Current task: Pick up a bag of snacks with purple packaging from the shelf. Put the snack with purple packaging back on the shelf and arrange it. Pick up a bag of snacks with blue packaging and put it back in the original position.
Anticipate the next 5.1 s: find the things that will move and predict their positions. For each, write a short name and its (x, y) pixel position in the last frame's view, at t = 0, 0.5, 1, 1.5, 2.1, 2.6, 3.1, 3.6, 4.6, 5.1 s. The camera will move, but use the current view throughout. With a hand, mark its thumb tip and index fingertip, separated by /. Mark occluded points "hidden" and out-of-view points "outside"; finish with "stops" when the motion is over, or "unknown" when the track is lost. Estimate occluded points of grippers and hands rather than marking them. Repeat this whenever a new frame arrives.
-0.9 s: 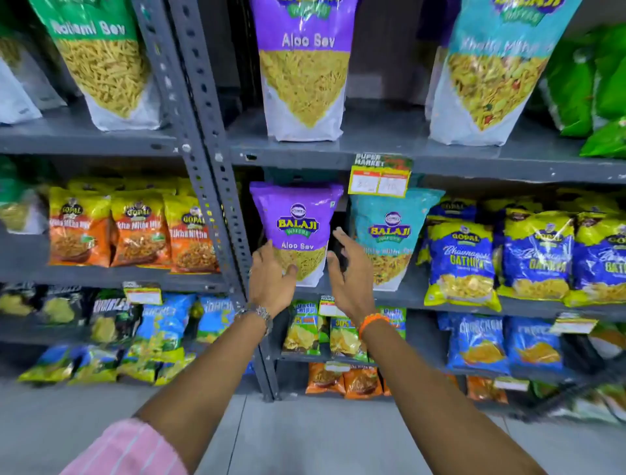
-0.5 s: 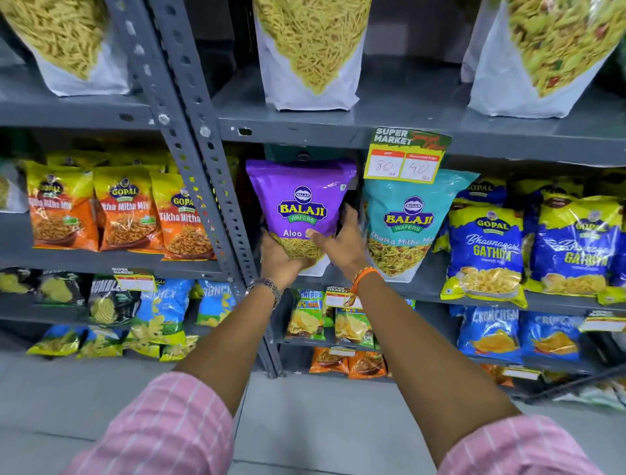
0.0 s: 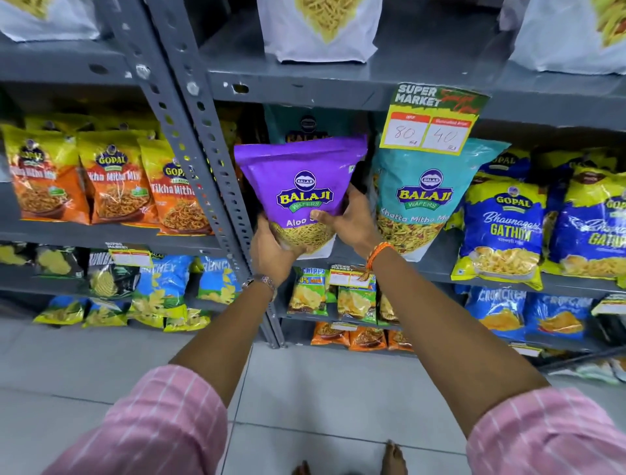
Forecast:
purple Balaji Aloo Sev bag: (302, 199) (298, 226) outside outside outside outside stops
teal-blue Balaji Khatta Mitha bag: (577, 31) (577, 31) (577, 31) (577, 31) (577, 31) outside outside outside (311, 214) (311, 187)
left hand: (314, 247)/(275, 217) (312, 296)/(265, 259) (456, 151)/(372, 64) outside outside outside outside outside (318, 286)/(280, 236) (310, 241)/(285, 206)
right hand: (312, 216)/(326, 190) (314, 253)/(328, 219) outside outside outside outside outside outside (322, 248)/(333, 217) (317, 215)/(329, 195)

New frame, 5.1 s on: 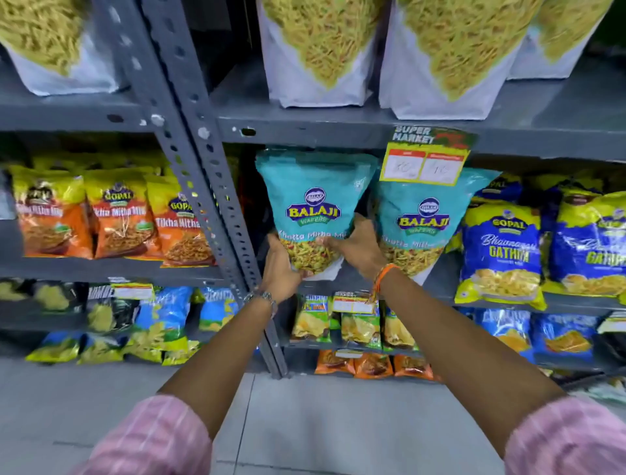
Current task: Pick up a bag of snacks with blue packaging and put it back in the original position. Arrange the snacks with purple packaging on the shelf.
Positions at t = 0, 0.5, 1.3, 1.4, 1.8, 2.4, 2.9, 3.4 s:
purple Balaji Aloo Sev bag: (458, 47) (458, 47) (458, 47) (458, 47) outside outside outside outside
left hand: (314, 269)/(288, 236) (305, 269)/(282, 235) (376, 159)/(314, 78) (399, 112)/(338, 32) (469, 83)/(393, 13) (610, 56)/outside outside/(575, 12) (580, 89)/(549, 22)
right hand: (320, 244)/(331, 224) (309, 239)/(326, 217) (442, 205)/(454, 188) (508, 113)/(540, 84) outside outside outside outside

